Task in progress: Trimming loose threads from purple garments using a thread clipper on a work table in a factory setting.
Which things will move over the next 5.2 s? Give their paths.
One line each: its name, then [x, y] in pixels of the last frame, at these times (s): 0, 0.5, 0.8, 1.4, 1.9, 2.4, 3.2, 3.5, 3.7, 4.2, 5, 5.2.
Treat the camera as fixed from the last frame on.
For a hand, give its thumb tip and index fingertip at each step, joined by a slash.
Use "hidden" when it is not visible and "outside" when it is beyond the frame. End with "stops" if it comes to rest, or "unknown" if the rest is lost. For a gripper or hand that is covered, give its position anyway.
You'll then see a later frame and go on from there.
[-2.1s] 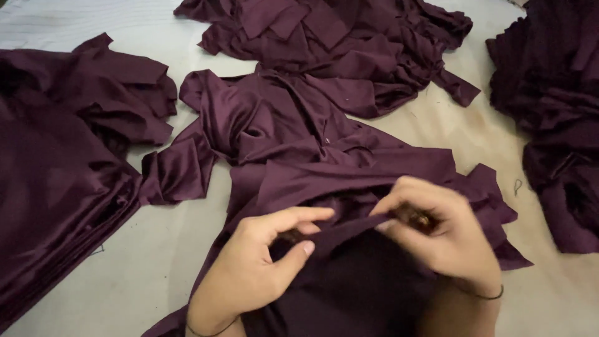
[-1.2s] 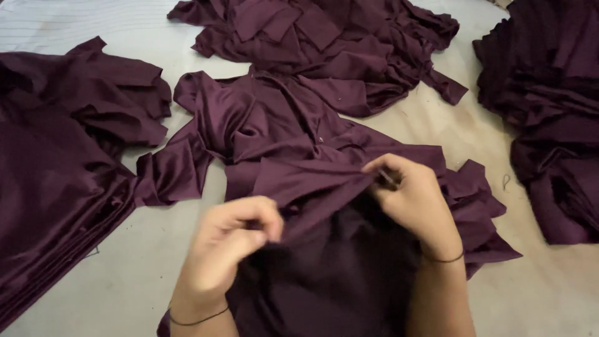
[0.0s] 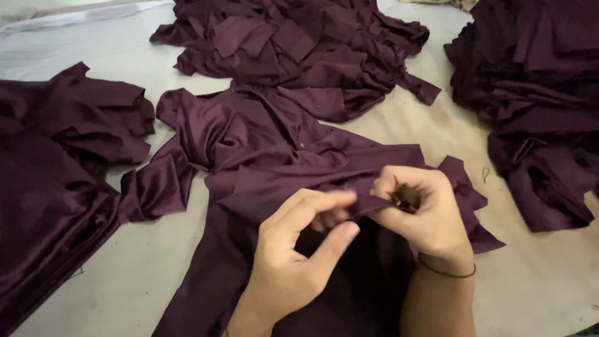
purple satin garment: [356, 267] [334, 272] [327, 271] [333, 274] [334, 273] [334, 273] [338, 272] [347, 272] stops
yellow thread clipper: [405, 198] [410, 200] [369, 185] [375, 218] [370, 219] [367, 219] [370, 215] [379, 221] [379, 219] [379, 195] [351, 218] [352, 218]
left hand: [351, 225]/[355, 200] [318, 227]/[322, 229] [319, 210]/[327, 211] [322, 216]/[338, 215] [326, 228]/[342, 215] [328, 233]/[342, 216] [332, 226]/[344, 213] [329, 223]/[337, 215] [333, 228]/[340, 221] [317, 216]/[320, 217] [330, 220]/[331, 218] [332, 220]/[332, 219]
right hand: [366, 205]/[392, 213] [375, 221]/[375, 226] [342, 191]/[333, 166] [364, 226]/[363, 198] [363, 227]/[356, 204] [363, 224]/[357, 206] [363, 221]/[361, 206] [362, 230]/[359, 204] [353, 233]/[352, 197] [372, 204]/[357, 154] [351, 227]/[351, 209] [356, 225]/[356, 210]

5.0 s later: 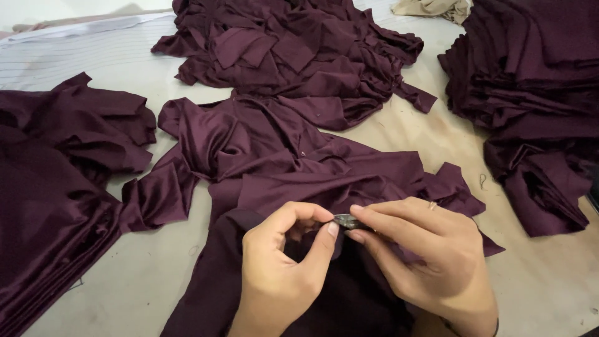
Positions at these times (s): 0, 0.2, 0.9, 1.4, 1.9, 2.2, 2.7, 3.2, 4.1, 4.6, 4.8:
purple satin garment: [346, 276] [347, 276] [334, 269] [333, 270] [327, 272] [331, 274] [332, 270] [327, 263] [334, 274] [336, 259] [332, 261]
yellow thread clipper: [352, 222] [353, 222] [397, 219] [389, 230] [406, 220] [388, 219] [422, 185] [421, 186] [388, 218] [447, 177] [446, 178]
left hand: [332, 225]/[333, 222] [334, 225]/[333, 223] [300, 216]/[301, 212] [314, 219]/[299, 210] [303, 203]/[290, 202] [303, 201]/[298, 194] [298, 225]/[281, 225] [287, 214]/[283, 205] [308, 224]/[312, 213] [270, 217]/[263, 218] [242, 216]/[226, 240]
right hand: [352, 231]/[353, 213] [357, 229]/[358, 213] [376, 227]/[371, 193] [366, 242]/[362, 209] [367, 227]/[364, 196] [354, 219]/[351, 219] [403, 191]/[395, 188] [398, 193]/[394, 187] [348, 212]/[348, 211] [425, 157]/[430, 160] [426, 159]/[430, 160]

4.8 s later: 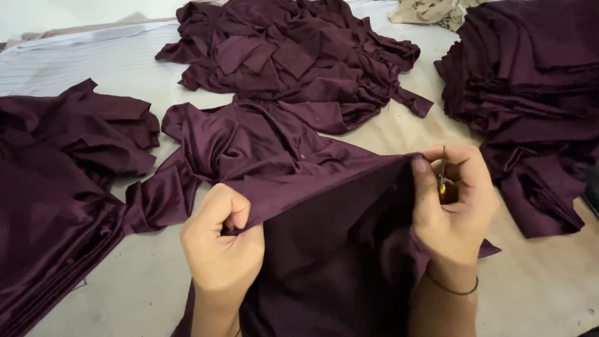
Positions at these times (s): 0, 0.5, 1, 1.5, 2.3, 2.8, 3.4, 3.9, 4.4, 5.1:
purple satin garment: [332, 257] [329, 258] [335, 267] [336, 264] [351, 247] [358, 235] [348, 237] [354, 248] [347, 244] [349, 255]
yellow thread clipper: [442, 178] [414, 195] [373, 214] [400, 205] [435, 181] [528, 178] [529, 177] [539, 175] [529, 172] [438, 177]
left hand: [246, 214]/[231, 237] [268, 223]/[263, 238] [324, 224]/[298, 227] [307, 231]/[303, 231] [338, 268]/[324, 251] [405, 308]/[363, 297] outside/[374, 300] [290, 229]/[304, 221] [269, 205]/[278, 202] [301, 230]/[320, 216]
right hand: [422, 159]/[426, 161] [366, 194]/[379, 151] [347, 206]/[344, 201] [355, 198]/[360, 187] [409, 150]/[408, 149] [507, 141]/[505, 143] [505, 141]/[506, 143] [515, 141]/[514, 145] [507, 142]/[520, 127] [394, 160]/[400, 176]

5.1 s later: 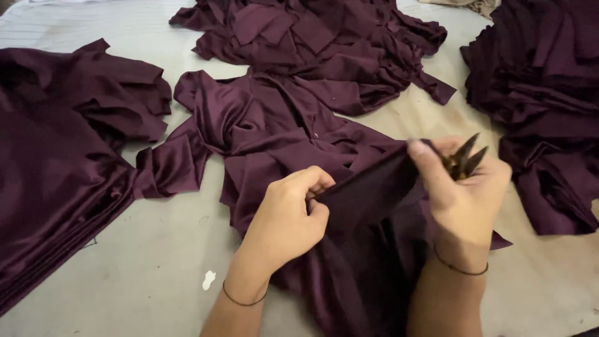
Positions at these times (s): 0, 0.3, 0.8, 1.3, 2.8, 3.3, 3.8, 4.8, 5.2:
purple satin garment: [360, 234] [365, 232] [374, 233] [364, 229] [335, 215] [360, 204] [333, 201] [316, 199] [335, 208]
yellow thread clipper: [461, 161] [494, 156] [501, 155] [454, 153] [376, 205] [393, 223] [390, 237] [381, 213] [388, 215]
left hand: [313, 206]/[333, 194] [335, 212]/[343, 209] [342, 212]/[345, 226] [324, 184]/[331, 183] [304, 169]/[288, 124] [340, 192]/[354, 188] [174, 147]/[179, 142] [125, 175]/[135, 155] [265, 197]/[268, 201]
right hand: [416, 141]/[421, 158] [455, 127]/[456, 143] [464, 126]/[464, 142] [415, 135]/[427, 114] [354, 212]/[352, 211] [366, 232]/[376, 194] [368, 222]/[375, 214] [359, 209]/[378, 190] [380, 205]/[383, 203]

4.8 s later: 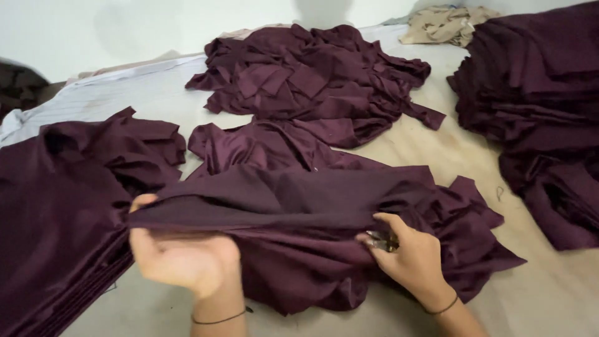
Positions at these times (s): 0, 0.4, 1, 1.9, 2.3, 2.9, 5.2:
purple satin garment: [314, 229] [335, 237] [351, 251] [339, 249] [339, 255] [360, 253] hidden
yellow thread clipper: [384, 241] [392, 243] [406, 258] [420, 238] [441, 231] [479, 249] [441, 258]
left hand: [139, 220]/[148, 202] [265, 231]/[267, 235] [290, 233]/[311, 262] [163, 275]/[180, 264] [138, 267]/[160, 311] [319, 248]/[302, 221] unknown
right hand: [362, 238]/[378, 217] [382, 232]/[383, 229] [380, 240]/[399, 231] [409, 222]/[414, 217] [433, 219]/[434, 210] [450, 244]/[440, 231] [436, 266]/[452, 239]

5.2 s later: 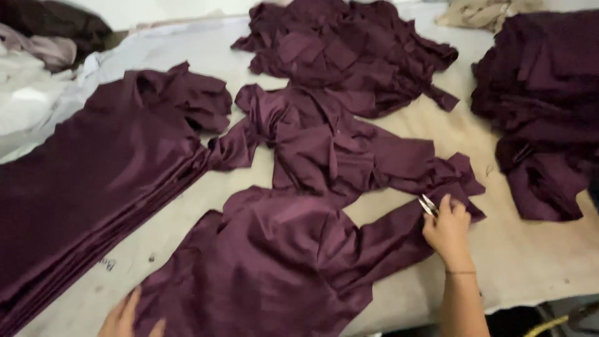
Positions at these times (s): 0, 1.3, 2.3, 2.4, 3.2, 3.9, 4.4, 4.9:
purple satin garment: hidden [283, 273] [271, 312] [277, 307] [280, 272] [277, 292] [296, 282] [270, 241]
yellow thread clipper: [430, 207] [418, 238] [418, 238] [418, 238] [418, 238] [418, 238] [418, 238] hidden
right hand: [425, 215]/[442, 197] [418, 329]/[413, 308] [203, 312]/[154, 300] [203, 280]/[203, 276] [285, 196]/[270, 185] [312, 332]/[328, 234] [465, 310]/[444, 263] unknown

